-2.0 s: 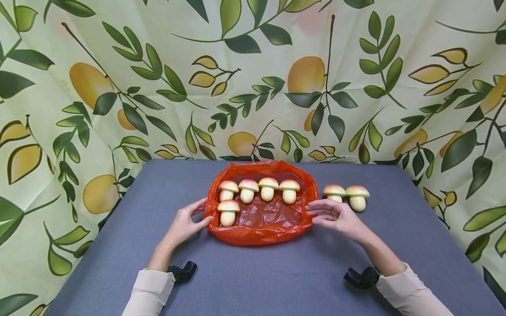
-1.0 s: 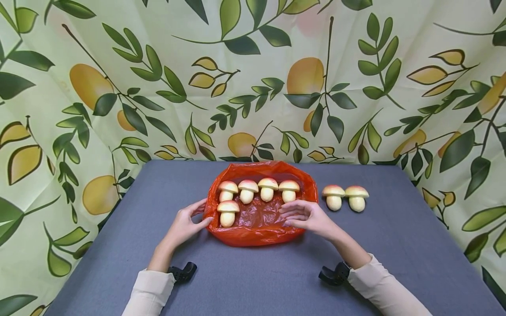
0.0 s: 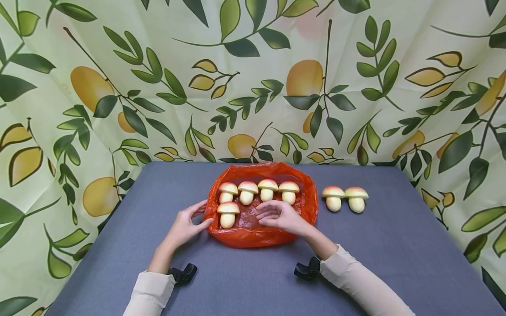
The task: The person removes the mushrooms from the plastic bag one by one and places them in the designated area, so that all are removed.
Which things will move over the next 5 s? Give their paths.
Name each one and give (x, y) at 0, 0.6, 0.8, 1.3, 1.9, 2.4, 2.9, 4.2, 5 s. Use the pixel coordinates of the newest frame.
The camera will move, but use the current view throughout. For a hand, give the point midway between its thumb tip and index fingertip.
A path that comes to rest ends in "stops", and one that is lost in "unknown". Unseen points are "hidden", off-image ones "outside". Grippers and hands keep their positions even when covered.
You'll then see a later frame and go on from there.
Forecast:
red-capped toy mushroom: (228, 213) (228, 213) (228, 213) (228, 213) (228, 213) (228, 214) (229, 214) (240, 209) (252, 207)
right hand: (260, 218) (249, 212) (245, 211) (238, 207) (233, 209) (232, 210) (234, 210) (247, 205) (260, 203)

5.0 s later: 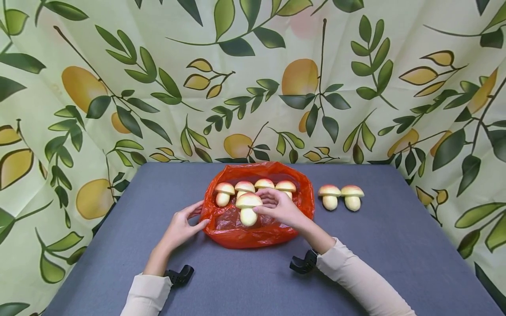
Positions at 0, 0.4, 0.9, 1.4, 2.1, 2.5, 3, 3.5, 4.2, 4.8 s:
red-capped toy mushroom: (248, 207) (259, 208) (271, 209) (282, 212) (292, 208) (300, 206) (311, 206) (323, 204) (337, 199) (348, 194)
right hand: (257, 203) (268, 203) (279, 205) (291, 207) (303, 204) (310, 203) (321, 203) (333, 202) (349, 196) (360, 192)

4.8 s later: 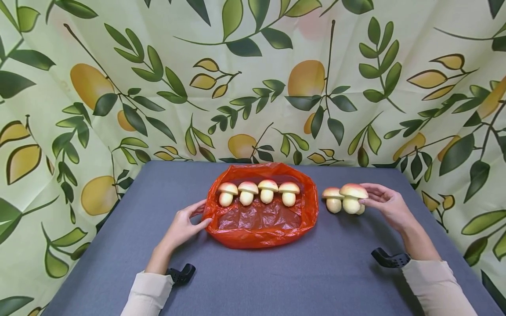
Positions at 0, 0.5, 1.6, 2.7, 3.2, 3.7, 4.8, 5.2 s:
red-capped toy mushroom: (353, 197) (363, 193) (379, 196) (381, 203) stops
right hand: (365, 195) (377, 192) (393, 196) (395, 203) unknown

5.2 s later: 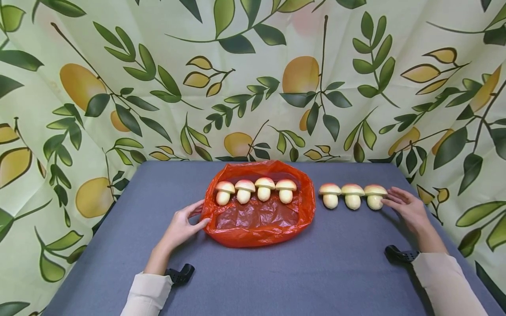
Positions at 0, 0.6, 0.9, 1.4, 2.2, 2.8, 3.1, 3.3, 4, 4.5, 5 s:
right hand: (392, 195) (397, 193) (391, 191) (374, 192) (350, 196) (329, 202) (320, 204) (313, 206) (291, 205) (285, 196) (287, 188)

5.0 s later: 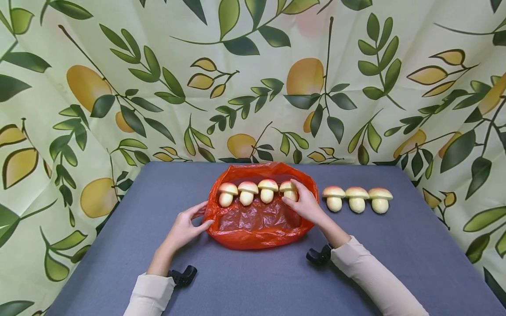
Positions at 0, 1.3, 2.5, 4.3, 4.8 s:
red-capped toy mushroom: (289, 191) (283, 203) (276, 204) (292, 208) (302, 210)
right hand: (291, 190) (286, 198) (284, 205) (300, 207) (309, 208)

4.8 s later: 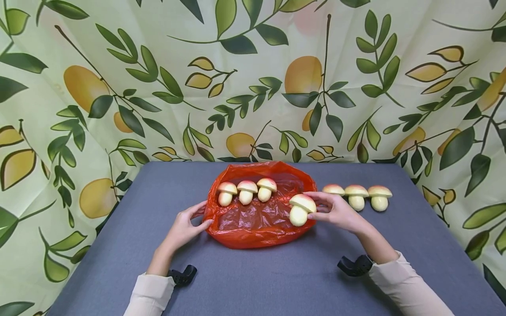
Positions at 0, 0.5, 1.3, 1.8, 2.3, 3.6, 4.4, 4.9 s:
red-capped toy mushroom: (300, 209) (311, 210) (327, 212) (332, 217) (336, 221) (341, 221) stops
right hand: (308, 207) (319, 208) (335, 210) (341, 215) (345, 218) (347, 219) (350, 215) (355, 209)

